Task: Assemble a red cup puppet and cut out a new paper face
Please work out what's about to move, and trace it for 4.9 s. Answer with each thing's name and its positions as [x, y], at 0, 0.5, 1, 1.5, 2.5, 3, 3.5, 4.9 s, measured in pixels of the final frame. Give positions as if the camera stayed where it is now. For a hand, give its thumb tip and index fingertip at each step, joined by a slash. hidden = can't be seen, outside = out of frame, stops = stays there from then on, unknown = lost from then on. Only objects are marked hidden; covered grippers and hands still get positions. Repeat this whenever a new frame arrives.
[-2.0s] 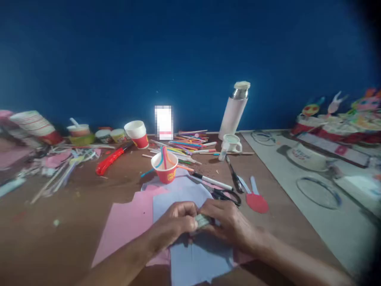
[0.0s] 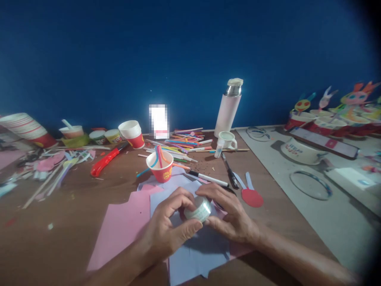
roll of clear tape: [199, 210] [197, 208] [197, 211] [196, 212] [197, 212] [193, 202] [192, 200] [191, 191]
left hand: [201, 223]/[193, 220] [201, 223]/[191, 220] [201, 223]/[193, 221] [202, 223]/[193, 219] [202, 222]/[193, 220] [195, 216]/[191, 212] [195, 213]/[193, 210] [190, 198]/[191, 200]
right hand: [204, 221]/[198, 198] [208, 215]/[199, 197] [211, 208]/[202, 208] [208, 212]/[198, 207] [212, 205]/[200, 209] [206, 199]/[205, 202] [203, 202]/[204, 206] [202, 192]/[199, 190]

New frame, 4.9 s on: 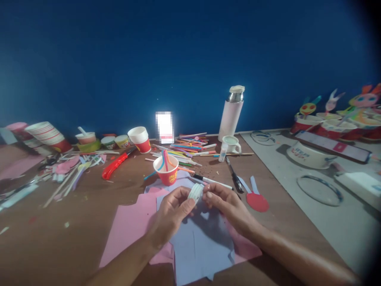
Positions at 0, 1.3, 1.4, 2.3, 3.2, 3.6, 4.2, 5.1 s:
roll of clear tape: [196, 193] [199, 209] [199, 209] [200, 211] [196, 198] [199, 203] [201, 201] [203, 199]
left hand: [195, 199]/[196, 202] [194, 215]/[190, 214] [195, 215]/[189, 215] [193, 213]/[191, 217] [200, 206]/[196, 209] [202, 208]/[200, 211] [202, 204]/[200, 209] [204, 207]/[202, 209]
right hand: [206, 194]/[204, 193] [200, 212]/[191, 201] [200, 214]/[192, 203] [200, 215]/[193, 206] [211, 199]/[202, 196] [210, 201]/[208, 206] [212, 194]/[208, 199] [211, 189]/[212, 198]

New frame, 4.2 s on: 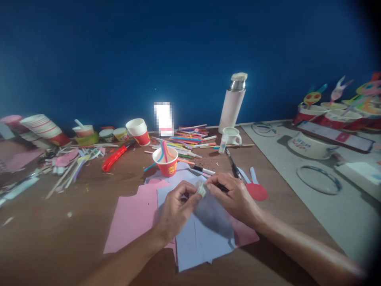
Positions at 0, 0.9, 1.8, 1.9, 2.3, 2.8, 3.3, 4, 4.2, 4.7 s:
roll of clear tape: [200, 191] [202, 189] [200, 196] [199, 198] [197, 199] [196, 197] [195, 200] [195, 207] stops
left hand: [201, 194]/[199, 198] [203, 196]/[202, 198] [199, 201]/[191, 207] [198, 205]/[191, 210] [197, 205]/[197, 194] [205, 199]/[206, 194] [202, 205]/[203, 188] [198, 217]/[210, 197] [200, 219]/[212, 200] [199, 216]/[211, 199]
right hand: [211, 184]/[207, 189] [210, 180]/[211, 188] [211, 178]/[209, 186] [211, 178]/[210, 187] [210, 179]/[211, 186] [210, 183]/[210, 191] [215, 175]/[215, 184] [216, 175]/[216, 182] [214, 176]/[216, 182] [220, 166]/[212, 171]

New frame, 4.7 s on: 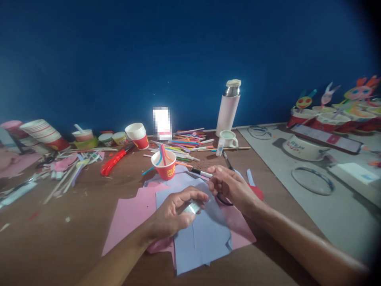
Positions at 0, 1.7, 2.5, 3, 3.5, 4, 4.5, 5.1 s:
roll of clear tape: [192, 209] [184, 198] [184, 204] [187, 207] [185, 205] [185, 206] [184, 207] [184, 210]
black-handled scissors: [223, 198] [252, 217] [231, 216] [236, 220] [254, 188] [230, 170] [223, 167] [224, 166]
left hand: [196, 217]/[208, 201] [188, 201]/[195, 181] [191, 205]/[198, 183] [193, 209]/[201, 186] [191, 203]/[197, 180] [191, 204]/[197, 180] [191, 204]/[196, 178] [187, 205]/[194, 173]
right hand: [216, 169]/[209, 173] [273, 235]/[246, 216] [237, 228]/[224, 220] [237, 231]/[231, 228] [259, 194]/[249, 185] [238, 172]/[231, 167] [227, 163]/[219, 162] [210, 187]/[202, 180]

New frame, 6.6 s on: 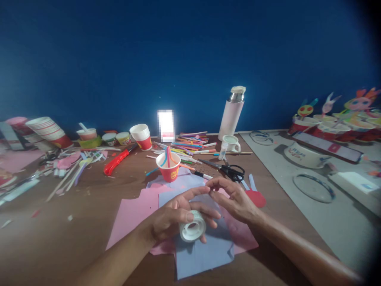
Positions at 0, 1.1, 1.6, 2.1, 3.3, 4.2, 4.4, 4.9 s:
roll of clear tape: [192, 226] [197, 234] [212, 211] [226, 190] [211, 167] [205, 165] stops
red paper cup with straws through it: [168, 167] [168, 167] [168, 167] [168, 167] [169, 166] [170, 169] [171, 170] [187, 187]
strip of clear tape: [208, 189] hidden hidden hidden hidden [205, 135] [209, 135] [201, 145]
left hand: [196, 219]/[210, 190] [202, 228]/[217, 220] [216, 200]/[215, 196] [246, 205]/[239, 168] [170, 159]/[160, 143] [169, 154]/[171, 152] [170, 154]/[172, 152] [190, 174]/[194, 175]
right hand: [212, 191]/[207, 190] [224, 179]/[219, 181] [240, 164]/[235, 166] [241, 163]/[237, 159] [217, 167]/[218, 149] [212, 141]/[209, 134] [217, 136]/[213, 133] [211, 148]/[202, 145]

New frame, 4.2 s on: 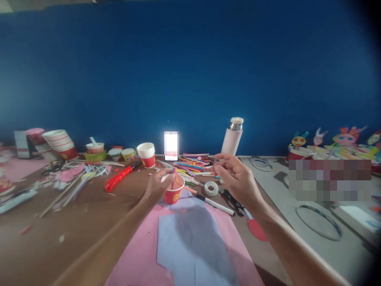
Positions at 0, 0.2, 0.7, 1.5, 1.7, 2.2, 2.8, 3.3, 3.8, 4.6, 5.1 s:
red paper cup with straws through it: [173, 189] [175, 191] [190, 210] [186, 214] stops
strip of clear tape: [210, 160] [214, 160] [206, 169] [194, 183] [193, 186] [192, 186] [193, 178] [193, 187] [192, 190] hidden hidden
left hand: [175, 174]/[177, 172] [176, 175]/[178, 173] [196, 197]/[199, 198] [187, 182]/[196, 184] [186, 180]/[191, 178] [185, 181]/[182, 185] [183, 183]/[180, 185] [190, 190]/[188, 191] [190, 191]/[190, 189] [185, 195]/[192, 197] [185, 196]/[192, 199]
right hand: [217, 166]/[214, 159] [222, 161]/[218, 158] [216, 172]/[207, 168] [204, 184]/[191, 178] [200, 187]/[188, 176] [199, 189]/[185, 178] [205, 188]/[197, 171] [200, 184]/[190, 178] [196, 189]/[193, 191] [196, 194]/[193, 195] [197, 195]/[187, 193]

